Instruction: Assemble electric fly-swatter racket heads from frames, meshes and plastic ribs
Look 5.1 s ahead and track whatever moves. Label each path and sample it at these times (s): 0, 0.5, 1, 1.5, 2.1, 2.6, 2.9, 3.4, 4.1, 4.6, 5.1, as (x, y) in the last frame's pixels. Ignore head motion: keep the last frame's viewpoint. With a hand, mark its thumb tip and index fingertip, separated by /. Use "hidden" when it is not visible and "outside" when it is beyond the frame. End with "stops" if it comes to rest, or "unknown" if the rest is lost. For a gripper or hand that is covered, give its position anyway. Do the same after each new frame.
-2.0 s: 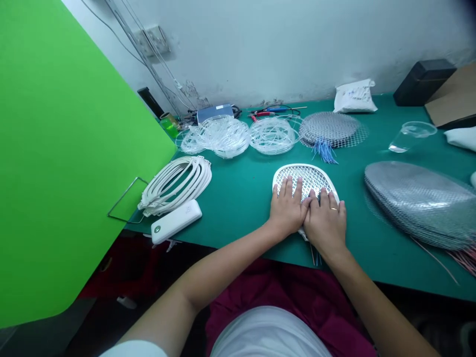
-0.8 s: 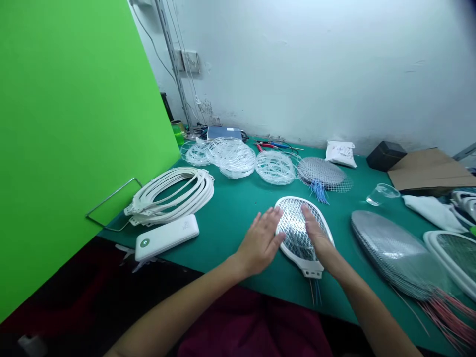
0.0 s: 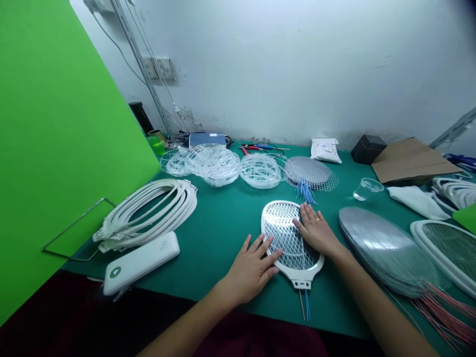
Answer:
assembled white racket head with mesh: (292, 240) (292, 240) (292, 240) (292, 240) (303, 227) (307, 232) (306, 241) (308, 241) (292, 230) (291, 245) (292, 241)
left hand: (279, 271)/(286, 252) (278, 273)/(284, 253) (227, 233)/(233, 224) (237, 234)/(241, 224) (264, 233)/(265, 229) (249, 244)/(253, 231) (255, 251)/(258, 239) (300, 262)/(306, 242) (255, 257)/(260, 243) (252, 271)/(260, 256) (273, 263)/(280, 251)
right hand: (296, 222)/(302, 205) (269, 214)/(269, 198) (253, 239)/(253, 215) (289, 260)/(292, 232) (336, 238)/(341, 217) (365, 224)/(350, 204) (382, 212)/(341, 232) (351, 217)/(334, 238) (418, 219)/(361, 211) (343, 216)/(324, 241) unknown

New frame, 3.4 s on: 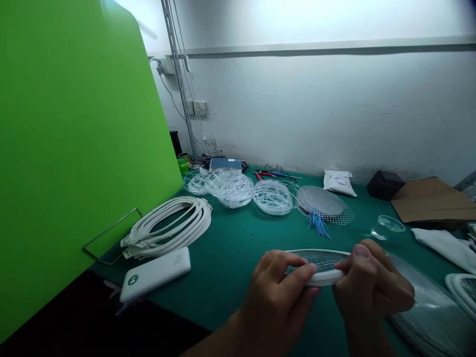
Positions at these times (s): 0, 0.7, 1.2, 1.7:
assembled white racket head with mesh: (318, 268) (305, 255) (305, 270) (303, 266)
left hand: (311, 288)/(316, 269) (267, 280)/(273, 265) (263, 294)/(272, 278) (284, 288)/(291, 275)
right hand: (359, 249)/(344, 268) (429, 259)/(371, 245) (352, 247)/(335, 271) unknown

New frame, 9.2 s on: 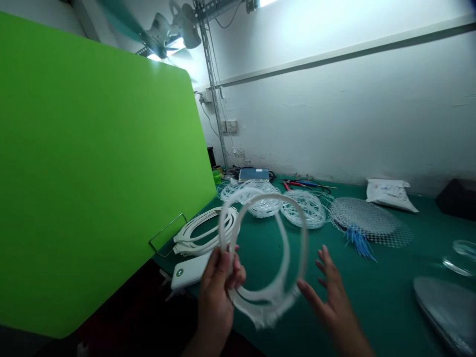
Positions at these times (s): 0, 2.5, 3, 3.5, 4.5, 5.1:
white oval plastic racket frame: (254, 248) (274, 283) stops
white oval plastic racket frame: (269, 258) (362, 304) stops
oval wire mesh with blue lead: hidden hidden (351, 222) (304, 283) (286, 287) (281, 286)

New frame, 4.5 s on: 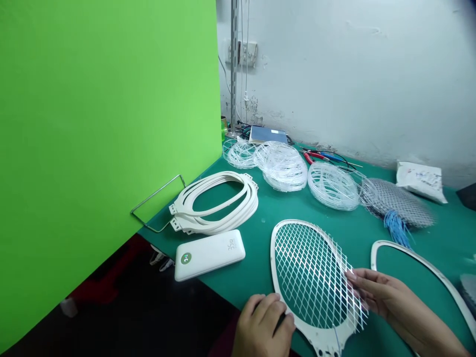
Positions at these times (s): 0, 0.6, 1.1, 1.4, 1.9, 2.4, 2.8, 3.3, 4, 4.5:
oval wire mesh with blue lead: (320, 275) (310, 272) (307, 271) (307, 270) (306, 269) (305, 269) (312, 269) stops
left hand: (287, 319)/(293, 320) (286, 323)/(296, 318) (293, 327)/(306, 304) (292, 327)/(307, 305) (287, 321)/(304, 312) (305, 336)/(311, 331) (316, 345)/(334, 343) (318, 346)/(334, 344) (319, 347)/(331, 343) (335, 346)/(335, 343)
right hand: (344, 280)/(348, 280) (334, 272)/(339, 280) (333, 272)/(338, 281) (336, 270)/(347, 273) (335, 280)/(313, 263) (309, 287)/(309, 263) (349, 344)/(343, 341) outside outside outside

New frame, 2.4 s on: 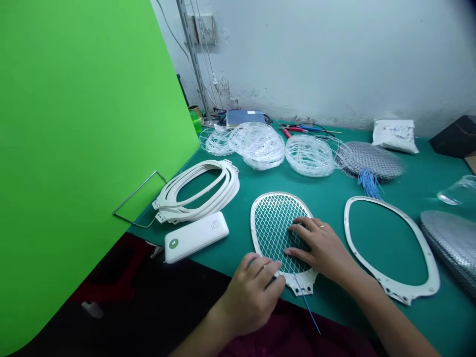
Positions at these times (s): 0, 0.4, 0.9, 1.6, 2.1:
left hand: (279, 285)/(285, 280) (290, 290)/(304, 285) (292, 290)/(304, 286) (292, 290)/(303, 286) (304, 287)/(305, 285)
right hand: (286, 248)/(288, 229) (315, 283)/(311, 283) (314, 313)/(304, 302) (315, 319)/(300, 298) (317, 313)/(298, 300)

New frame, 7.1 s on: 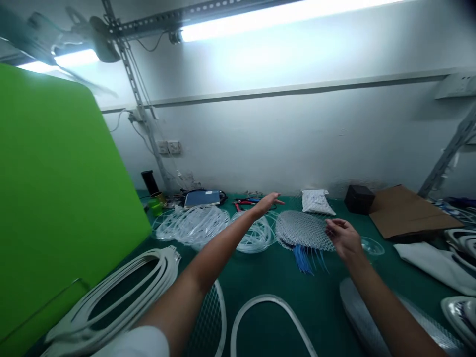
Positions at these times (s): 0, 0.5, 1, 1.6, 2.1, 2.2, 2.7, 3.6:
oval wire mesh with blue lead: (309, 231) (291, 249) (329, 222) (336, 220) (332, 217) (333, 217) (308, 222) (333, 270)
left hand: (288, 207)/(287, 202) (293, 222)/(295, 221) (290, 227)/(296, 223) (299, 227)/(299, 225) (298, 223)/(299, 219) (298, 223)/(299, 218) (300, 224)/(300, 219) (278, 236)/(288, 238)
right hand: (333, 216)/(331, 216) (315, 264)/(314, 269) (343, 224)/(353, 227) (352, 226)/(362, 226) (350, 220)/(362, 222) (350, 219)/(362, 222) (321, 221)/(325, 222) (370, 266)/(383, 264)

